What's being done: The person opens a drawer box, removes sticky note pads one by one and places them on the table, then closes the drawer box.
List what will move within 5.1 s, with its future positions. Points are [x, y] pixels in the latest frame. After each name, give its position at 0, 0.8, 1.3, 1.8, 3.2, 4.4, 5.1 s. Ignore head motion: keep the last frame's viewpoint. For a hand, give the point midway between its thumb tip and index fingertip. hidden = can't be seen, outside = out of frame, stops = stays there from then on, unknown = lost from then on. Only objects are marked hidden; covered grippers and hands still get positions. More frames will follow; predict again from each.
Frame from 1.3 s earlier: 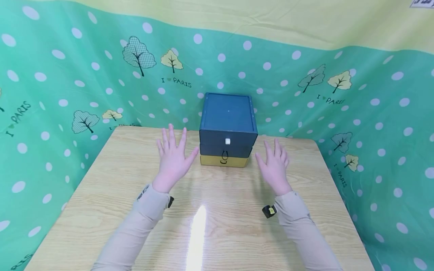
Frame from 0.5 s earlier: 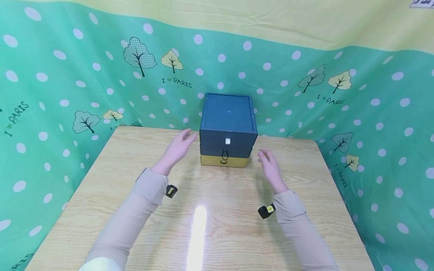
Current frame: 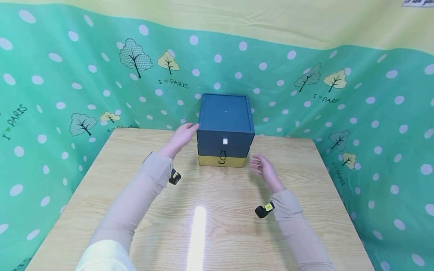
right hand: [255, 156] [243, 157] [233, 150] [225, 144] [219, 139] stops

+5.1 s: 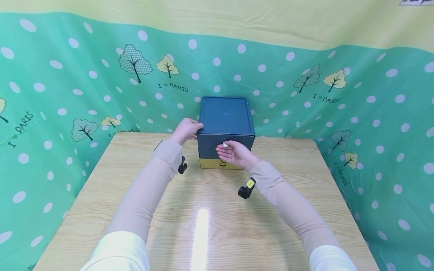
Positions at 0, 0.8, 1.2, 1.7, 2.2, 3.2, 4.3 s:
right hand: [220, 144] [219, 147] [219, 148] [219, 151] [219, 154] [219, 157] [219, 160]

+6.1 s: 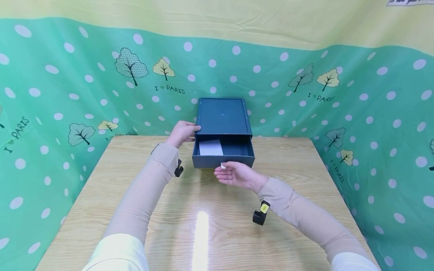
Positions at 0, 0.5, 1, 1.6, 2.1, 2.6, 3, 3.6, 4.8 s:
dark blue drawer with white pull tab: [224, 155] [223, 155] [224, 157] [224, 158] [225, 159] [225, 161] [225, 162] [225, 164] [225, 165]
pale square sticky note pad: [211, 148] [210, 149] [211, 152] [210, 153] [210, 156] [210, 157] [211, 160] [211, 162] [210, 167]
right hand: [217, 168] [216, 170] [215, 173] [216, 176] [216, 179] [216, 181] [217, 184] [217, 188] [216, 195]

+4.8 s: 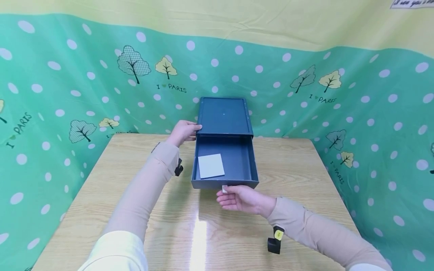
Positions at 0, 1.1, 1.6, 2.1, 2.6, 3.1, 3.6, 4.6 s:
right hand: [217, 194] [215, 205] [221, 211] [223, 213] [224, 207] [220, 179] [215, 156] [206, 150]

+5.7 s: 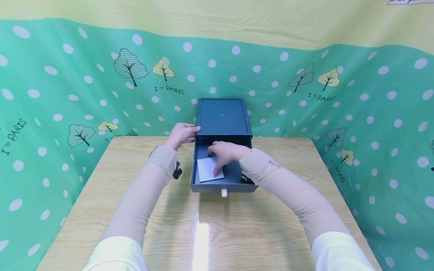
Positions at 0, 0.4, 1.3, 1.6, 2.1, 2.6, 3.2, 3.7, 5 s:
pale square sticky note pad: [210, 169] [210, 169] [210, 169] [210, 169] [210, 170] [210, 169] [211, 169] [209, 168] [211, 159]
right hand: [206, 165] [209, 166] [211, 167] [210, 166] [211, 167] [212, 169] [213, 166] [210, 164] [211, 156]

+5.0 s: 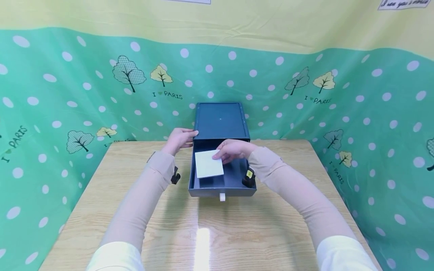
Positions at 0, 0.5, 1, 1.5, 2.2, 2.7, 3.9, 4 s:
pale square sticky note pad: [209, 163] [211, 160] [213, 156] [220, 152] [231, 146] [243, 140] [278, 147] [279, 148]
right hand: [209, 160] [210, 156] [213, 152] [221, 147] [232, 142] [245, 136] [279, 144] [281, 145]

